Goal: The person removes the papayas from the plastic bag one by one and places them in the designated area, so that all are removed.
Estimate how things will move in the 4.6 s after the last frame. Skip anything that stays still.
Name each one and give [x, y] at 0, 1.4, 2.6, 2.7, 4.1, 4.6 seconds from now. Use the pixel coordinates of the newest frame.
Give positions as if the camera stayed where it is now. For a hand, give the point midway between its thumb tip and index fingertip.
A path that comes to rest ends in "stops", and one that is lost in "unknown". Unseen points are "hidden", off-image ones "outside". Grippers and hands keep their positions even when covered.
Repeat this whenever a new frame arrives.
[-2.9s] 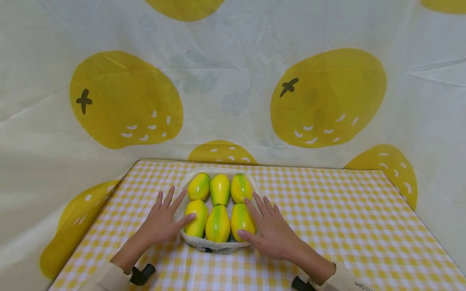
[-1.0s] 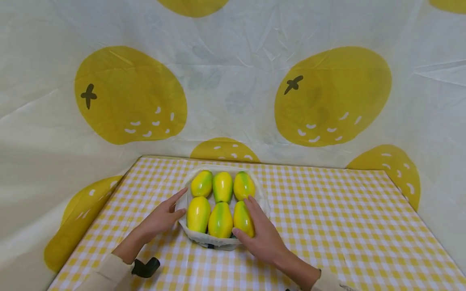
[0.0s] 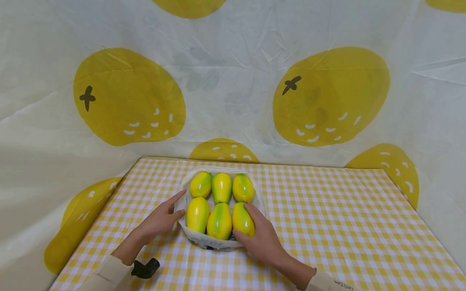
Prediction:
yellow-green papaya: [244, 221] [253, 217] [269, 212] [271, 212] [283, 205] [287, 203]
right hand: [243, 216] [253, 214] [270, 209] [271, 209] [284, 201] [289, 200]

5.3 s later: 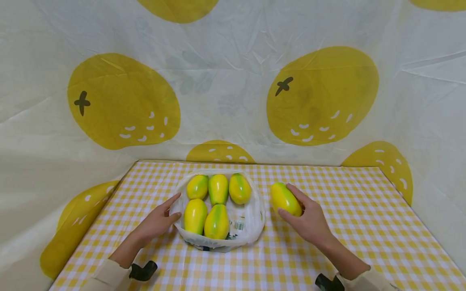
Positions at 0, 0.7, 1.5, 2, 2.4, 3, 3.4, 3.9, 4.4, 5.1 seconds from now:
yellow-green papaya: [286, 200] [291, 199] [295, 197] [296, 196] [298, 195] [301, 194] [302, 194] [306, 194] [310, 193] [317, 190]
right hand: [288, 197] [294, 194] [297, 192] [299, 191] [300, 191] [303, 191] [305, 190] [309, 189] [314, 188] [321, 187]

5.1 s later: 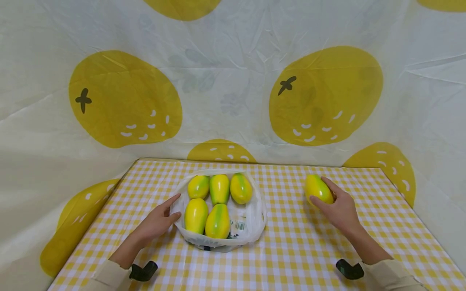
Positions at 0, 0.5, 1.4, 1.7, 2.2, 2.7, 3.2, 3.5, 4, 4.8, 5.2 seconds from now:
yellow-green papaya: [319, 191] [324, 190] [332, 188] [333, 188] [333, 190] [331, 192] [332, 194] stops
right hand: [322, 188] [328, 186] [336, 183] [338, 183] [340, 184] [337, 186] [337, 188] stops

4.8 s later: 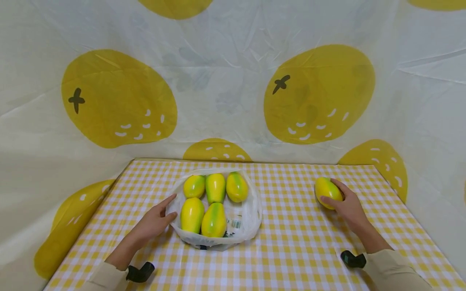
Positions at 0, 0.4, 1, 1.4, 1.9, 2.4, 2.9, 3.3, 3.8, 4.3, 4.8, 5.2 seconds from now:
right hand: [332, 188] [333, 188] [331, 179] [322, 179] [312, 182] [303, 186] [292, 192] [286, 194] [277, 199] [268, 202] [258, 204] [254, 206]

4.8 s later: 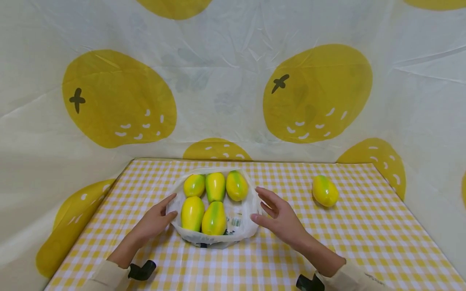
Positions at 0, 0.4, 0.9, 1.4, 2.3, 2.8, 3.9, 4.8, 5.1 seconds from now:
yellow-green papaya: [214, 219] [214, 219] [214, 219] [214, 219] [214, 219] [214, 220] [216, 221] [229, 212] [234, 208]
right hand: [258, 203] [253, 205] [242, 210] [235, 211] [223, 209] [213, 214] [216, 216] [230, 206] [236, 201]

